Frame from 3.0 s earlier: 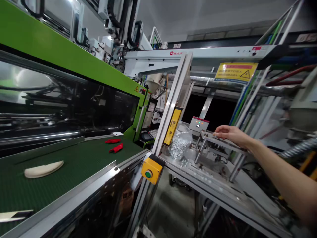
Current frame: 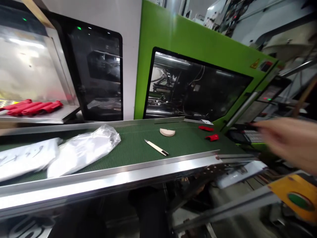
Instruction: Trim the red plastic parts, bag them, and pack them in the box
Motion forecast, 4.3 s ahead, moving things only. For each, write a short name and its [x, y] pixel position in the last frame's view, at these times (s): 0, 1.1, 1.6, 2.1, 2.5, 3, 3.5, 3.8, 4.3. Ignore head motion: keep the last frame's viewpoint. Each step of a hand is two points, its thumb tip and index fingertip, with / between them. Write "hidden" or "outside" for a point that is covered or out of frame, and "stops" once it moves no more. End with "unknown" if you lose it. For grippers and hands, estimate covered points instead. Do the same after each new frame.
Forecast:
red plastic part: [207, 128] hidden [82, 207] outside outside outside outside outside outside
red plastic part: [212, 138] hidden [110, 175] [131, 159] [131, 147] [132, 151] stops
cream-handled trimming knife: [157, 147] [157, 147] [157, 147] hidden hidden hidden [133, 225] [121, 235] outside

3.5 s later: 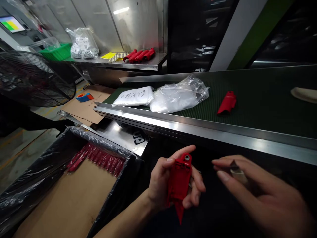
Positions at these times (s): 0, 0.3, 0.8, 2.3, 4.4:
red plastic part: [179, 183] [188, 195] [198, 167] [196, 211] [178, 185]
cream-handled trimming knife: [238, 174] [226, 173] [216, 213] [209, 176] [221, 198]
left hand: [172, 156]/[196, 146] [181, 163]/[203, 155] [183, 160]/[194, 164] [192, 184]/[199, 182] [192, 166]/[189, 158]
right hand: [233, 174]/[221, 157] [212, 173]/[203, 166] [220, 199]/[203, 184] [226, 195]/[212, 178] [231, 215]/[219, 204]

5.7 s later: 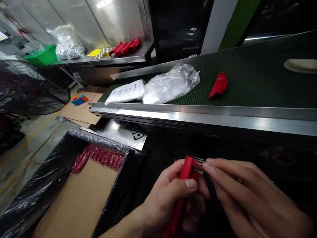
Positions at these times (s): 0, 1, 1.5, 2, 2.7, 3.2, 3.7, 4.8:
red plastic part: [180, 197] [181, 213] [176, 217] [175, 217] [176, 160] [176, 157] [162, 156] [194, 114]
red plastic part: [219, 85] [219, 85] [219, 85] [219, 85] [219, 85] [219, 85] [219, 85] [200, 135]
cream-handled trimming knife: [201, 165] [243, 172] [247, 169] [250, 189] [204, 189] [184, 189] [234, 159] [240, 154]
left hand: [196, 179]/[204, 188] [184, 179]/[200, 192] [187, 179]/[207, 200] [188, 180]/[206, 202] [160, 138]/[174, 135] [155, 137]/[167, 134] [146, 131]/[155, 126] [239, 57]/[233, 57]
right hand: [222, 182]/[206, 171] [229, 187]/[207, 177] [232, 192]/[207, 185] [221, 177]/[212, 163] unknown

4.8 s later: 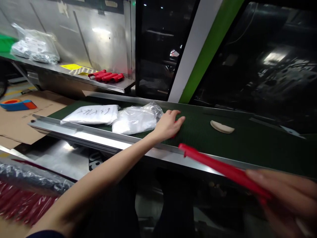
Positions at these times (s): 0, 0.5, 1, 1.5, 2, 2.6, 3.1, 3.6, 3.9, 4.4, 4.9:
red plastic part: [160, 151] [176, 131] stops
red plastic part: [161, 176] [144, 224] outside outside outside outside [128, 229] [126, 215] outside outside outside
cream-handled trimming knife: [185, 205] [187, 202] [142, 209] [140, 211] [142, 213] outside outside outside [153, 225] [166, 216] [174, 228]
left hand: [187, 119]/[185, 117] [161, 203]/[163, 194] [125, 224]/[140, 216] [121, 230]/[139, 223] [122, 233]/[140, 220] [120, 220]/[138, 204] [122, 204]/[138, 191] [120, 192]/[132, 181] [127, 215]/[142, 208] outside/[142, 233] outside/[140, 229]

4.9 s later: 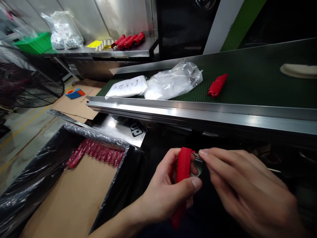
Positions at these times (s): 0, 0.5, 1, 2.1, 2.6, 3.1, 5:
red plastic part: [182, 185] [180, 192] [179, 193] [176, 201] [172, 188] [166, 158] [153, 146]
cream-handled trimming knife: [233, 163] [203, 160] [203, 162] [238, 165] [216, 164] [198, 188] [258, 97]
left hand: [204, 180]/[193, 162] [200, 187]/[199, 168] [197, 186]/[198, 168] [187, 178]/[204, 176] [180, 164]/[191, 157] [165, 138]/[173, 129] [165, 147]/[160, 140]
right hand: [215, 171]/[201, 156] [220, 179]/[206, 164] [218, 179]/[204, 166] [217, 177]/[205, 167] [221, 181]/[215, 167] [187, 197]/[173, 186] [167, 89]/[169, 92]

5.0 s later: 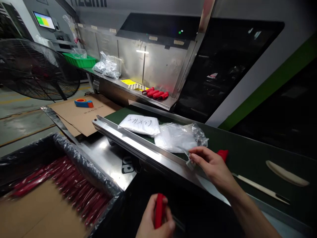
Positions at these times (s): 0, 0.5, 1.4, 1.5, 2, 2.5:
red plastic part: [159, 210] [175, 216] [181, 235] [182, 237] outside outside
small clear plastic bag: [190, 159] [196, 220] outside outside outside outside
left hand: [176, 219]/[167, 202] [194, 228]/[182, 211] outside/[189, 236] outside/[189, 234] outside/[184, 217] [184, 226]/[181, 229]
right hand: [191, 153]/[188, 153] [205, 216]/[198, 203] outside outside unknown

